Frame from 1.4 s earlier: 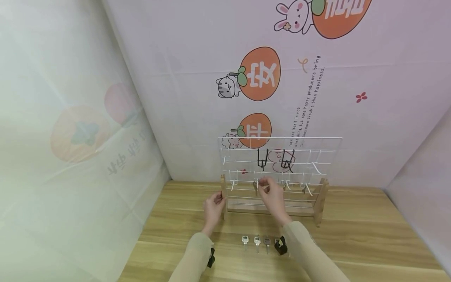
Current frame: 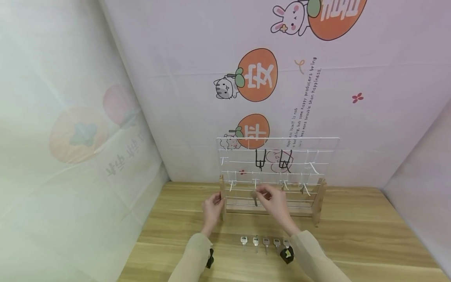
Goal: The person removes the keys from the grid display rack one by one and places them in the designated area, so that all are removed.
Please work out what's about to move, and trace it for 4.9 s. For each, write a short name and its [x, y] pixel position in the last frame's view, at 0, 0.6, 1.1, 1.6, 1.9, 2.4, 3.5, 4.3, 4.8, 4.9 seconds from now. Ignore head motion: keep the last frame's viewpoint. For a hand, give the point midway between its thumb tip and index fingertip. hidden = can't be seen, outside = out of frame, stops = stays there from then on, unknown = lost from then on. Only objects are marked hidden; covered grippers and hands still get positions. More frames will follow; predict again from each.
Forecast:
silver key: [254, 197] [265, 213] [284, 228] [293, 242] [297, 244] stops
right hand: [261, 193] [272, 209] [289, 222] [300, 233] [303, 237] [304, 240] [305, 242] stops

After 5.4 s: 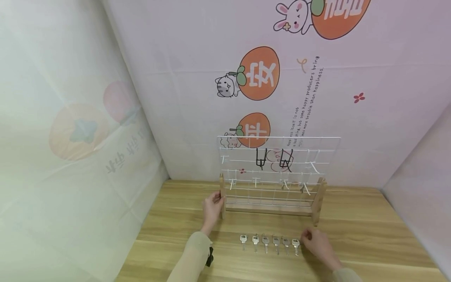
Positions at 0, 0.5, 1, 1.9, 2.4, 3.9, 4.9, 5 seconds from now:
silver key: [283, 186] [283, 186] [283, 186] [283, 186] [283, 187] [282, 196] [293, 218] [297, 223]
right hand: [307, 239] [303, 217] [295, 199] [291, 185] [290, 184] [290, 192] [302, 215] [305, 220]

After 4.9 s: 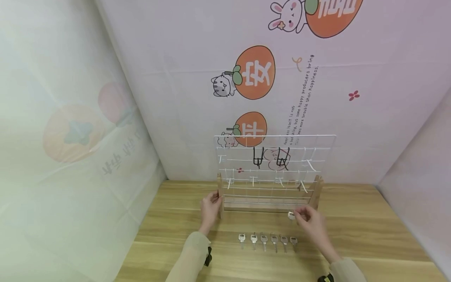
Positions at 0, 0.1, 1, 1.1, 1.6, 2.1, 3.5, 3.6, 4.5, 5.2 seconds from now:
silver key: [291, 216] [294, 221] [307, 241] stops
right hand: [299, 213] [302, 217] [314, 236] [314, 236] [313, 238] [311, 238] [312, 238] [312, 238] [313, 205] [310, 185]

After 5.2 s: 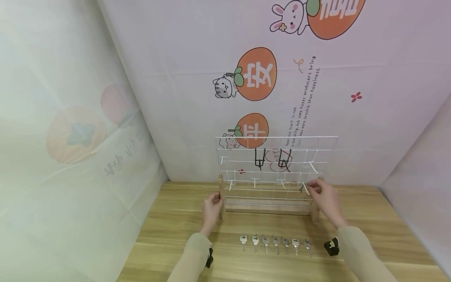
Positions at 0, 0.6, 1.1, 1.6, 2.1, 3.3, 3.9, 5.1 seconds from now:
silver key: [301, 189] [301, 189] [300, 189] [302, 190] [303, 192] [305, 200] [305, 203] [317, 237]
right hand: [312, 186] [311, 186] [310, 186] [310, 187] [311, 189] [314, 196] [314, 200] [326, 234]

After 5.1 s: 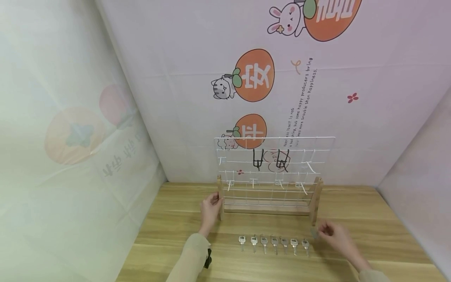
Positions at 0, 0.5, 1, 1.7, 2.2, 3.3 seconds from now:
silver key: [315, 237] [318, 243] stops

